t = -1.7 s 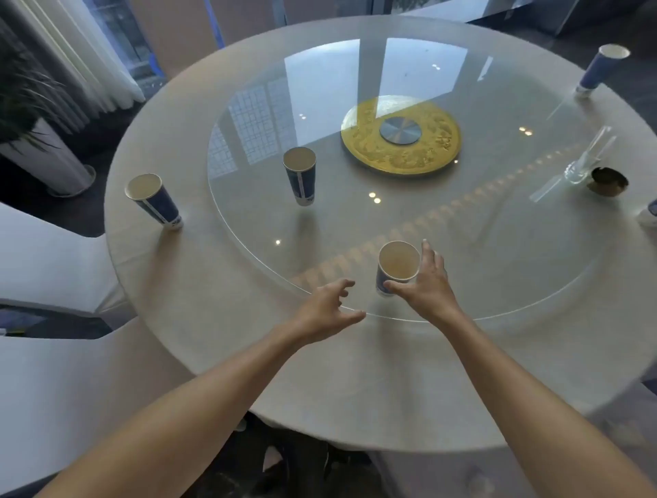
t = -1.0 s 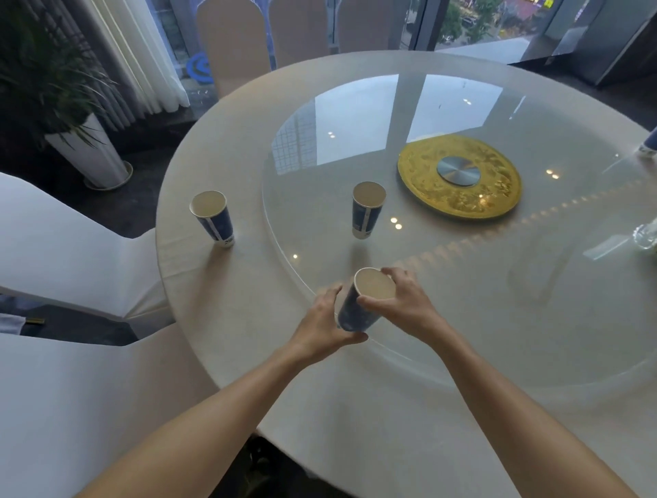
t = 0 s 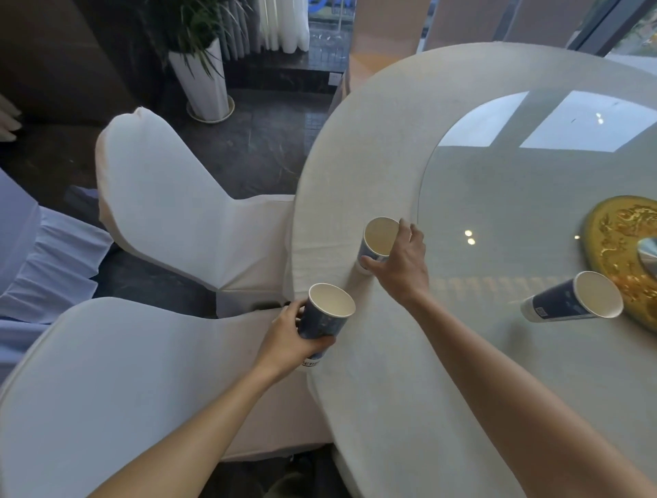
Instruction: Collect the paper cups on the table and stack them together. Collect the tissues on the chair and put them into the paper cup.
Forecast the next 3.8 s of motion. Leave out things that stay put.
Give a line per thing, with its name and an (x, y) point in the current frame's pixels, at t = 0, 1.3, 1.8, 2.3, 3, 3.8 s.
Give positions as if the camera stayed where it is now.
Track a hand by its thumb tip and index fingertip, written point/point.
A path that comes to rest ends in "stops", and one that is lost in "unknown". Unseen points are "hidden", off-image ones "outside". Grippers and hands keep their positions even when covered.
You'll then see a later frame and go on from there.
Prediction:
blue paper cup: (323, 318) (480, 350) (482, 366) (481, 366) outside outside
blue paper cup: (377, 244) (492, 337) (485, 352) (487, 355) outside outside
blue paper cup: (573, 299) (573, 299) (571, 296) (596, 346) outside outside
left hand: (334, 341)/(314, 305) (492, 380)/(484, 327) (495, 394)/(481, 342) (488, 395)/(475, 343) outside outside
right hand: (362, 258)/(403, 220) (512, 346)/(513, 329) (563, 311)/(580, 305) (620, 358)/(618, 360) outside outside

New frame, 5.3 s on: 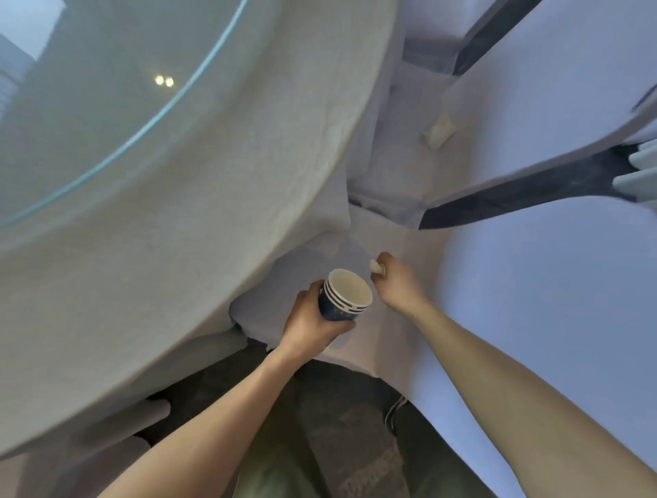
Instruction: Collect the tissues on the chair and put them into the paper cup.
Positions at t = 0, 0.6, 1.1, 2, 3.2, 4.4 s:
blue paper cup: (332, 305) (496, 314) (592, 259) (587, 62) (457, 124) outside
blue paper cup: (339, 302) (504, 296) (603, 241) (593, 39) (456, 117) outside
blue paper cup: (348, 291) (579, 292) outside outside (463, 89) outside
crumpled white tissue: (377, 268) (562, 249) hidden hidden hidden hidden
crumpled white tissue: (438, 132) (438, 132) (438, 132) hidden hidden outside
left hand: (355, 324)/(332, 283) (556, 349)/(510, 250) (651, 285)/(606, 193) outside/(549, 26) (487, 107)/(434, 121) outside
right hand: (376, 272)/(380, 274) (577, 273)/(570, 242) outside/(643, 223) outside (457, 114)/(445, 122) outside

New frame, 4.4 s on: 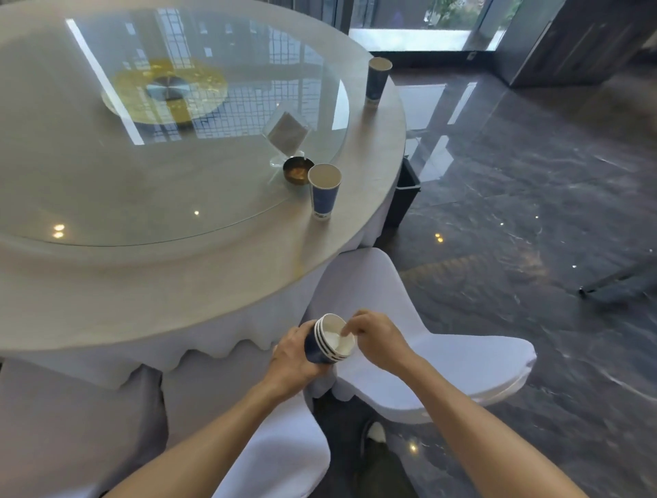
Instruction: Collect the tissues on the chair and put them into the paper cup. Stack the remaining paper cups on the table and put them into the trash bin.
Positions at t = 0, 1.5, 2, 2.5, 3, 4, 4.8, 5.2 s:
blue paper cup: (315, 346) (366, 328) (413, 293) (509, 299) (555, 282) (502, 158) (399, 140) (357, 122)
blue paper cup: (323, 342) (371, 323) (418, 288) (514, 292) (559, 276) (499, 148) (391, 122) (350, 101)
blue paper cup: (335, 336) (378, 318) (425, 282) (519, 283) (572, 263) (503, 137) (390, 111) (351, 91)
crumpled white tissue: (335, 338) (371, 328) hidden hidden hidden hidden hidden hidden
crumpled white tissue: hidden (389, 311) (433, 273) (544, 284) hidden hidden hidden hidden
left hand: (339, 366)/(324, 322) (383, 336)/(366, 309) (435, 306)/(413, 271) (538, 309)/(506, 275) (580, 286)/(543, 257) (521, 149)/(487, 146) (407, 159)/(386, 158) (351, 176)/(320, 195)
right hand: (363, 331)/(346, 336) (388, 313)/(392, 314) (429, 280)/(426, 277) (536, 286)/(522, 285) (586, 256)/(554, 279) (521, 144)/(491, 128) (412, 121)/(387, 99) (361, 107)/(337, 84)

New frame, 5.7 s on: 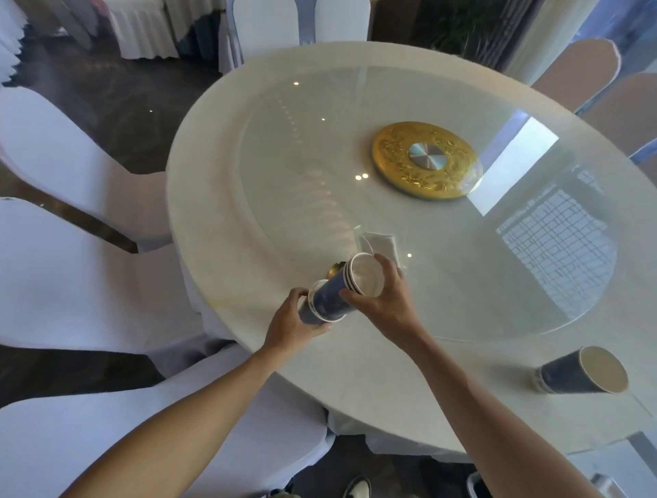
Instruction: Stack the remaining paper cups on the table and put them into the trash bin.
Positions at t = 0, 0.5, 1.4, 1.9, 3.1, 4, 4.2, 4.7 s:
blue paper cup: (335, 295) (450, 347) outside (646, 369) outside outside hidden hidden
blue paper cup: (351, 280) (455, 346) outside outside outside outside hidden hidden
blue paper cup: (363, 275) (469, 346) outside outside outside outside outside outside
blue paper cup: (313, 308) (428, 349) (631, 382) (614, 369) outside outside hidden hidden
blue paper cup: (581, 372) (581, 372) (565, 384) (546, 372) outside outside outside hidden
left hand: (334, 327)/(314, 298) (459, 380)/(446, 339) (648, 418)/(607, 356) (597, 397)/(572, 347) outside outside outside outside
right hand: (345, 295)/(370, 257) (449, 362)/(479, 330) outside outside outside outside outside outside

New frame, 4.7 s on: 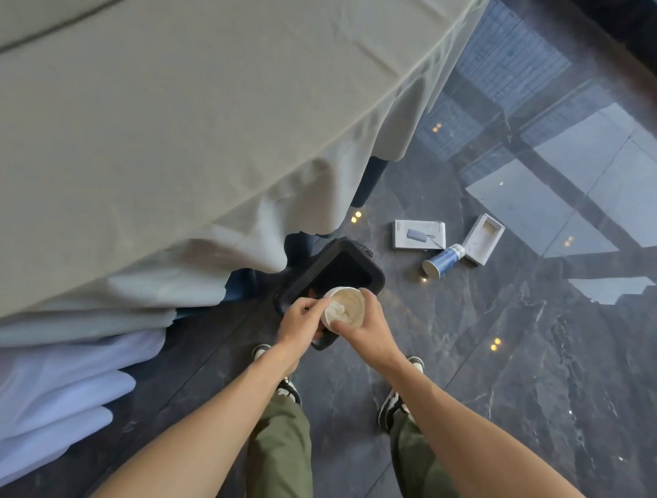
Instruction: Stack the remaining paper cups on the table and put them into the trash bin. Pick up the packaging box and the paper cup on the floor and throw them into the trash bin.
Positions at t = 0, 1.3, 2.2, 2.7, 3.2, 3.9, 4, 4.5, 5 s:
blue paper cup: (343, 309) (320, 295) stops
white printed packaging box: (420, 235) (420, 235) (420, 235) (420, 235) (420, 235) (424, 231) (428, 226) (449, 221) (443, 242)
white open box tray: (483, 239) (483, 239) (483, 239) (483, 239) (483, 239) (484, 235) (492, 225) (479, 210) (466, 219)
left hand: (330, 298)/(327, 310) (352, 324)/(339, 308) (653, 213)/(614, 147) (527, 225)/(506, 193) (452, 235)/(450, 209) (447, 226)/(437, 212) (451, 218)/(441, 207) (472, 192)/(463, 202) (471, 212)/(463, 207)
right hand: (330, 324)/(350, 299) (397, 341)/(384, 326) outside (561, 233)/(576, 210) (487, 240)/(501, 226) (491, 241)/(497, 243) (498, 233)/(502, 236) (488, 219)/(491, 225) (484, 242)/(490, 251)

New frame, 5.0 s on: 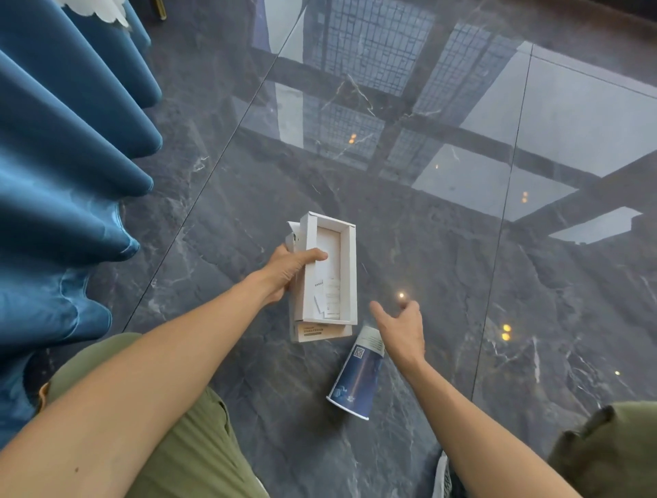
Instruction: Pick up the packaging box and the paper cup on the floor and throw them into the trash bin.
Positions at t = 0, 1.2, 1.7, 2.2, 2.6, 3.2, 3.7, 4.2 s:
white printed packaging box: (310, 323) (294, 410) hidden hidden hidden hidden hidden hidden
white open box tray: (327, 270) (327, 302) hidden hidden hidden hidden hidden hidden
blue paper cup: (357, 375) (433, 282) hidden hidden hidden hidden hidden hidden
left hand: (325, 256)/(314, 250) (326, 274)/(276, 264) unknown
right hand: (375, 302)/(400, 305) (420, 259)/(420, 289) unknown

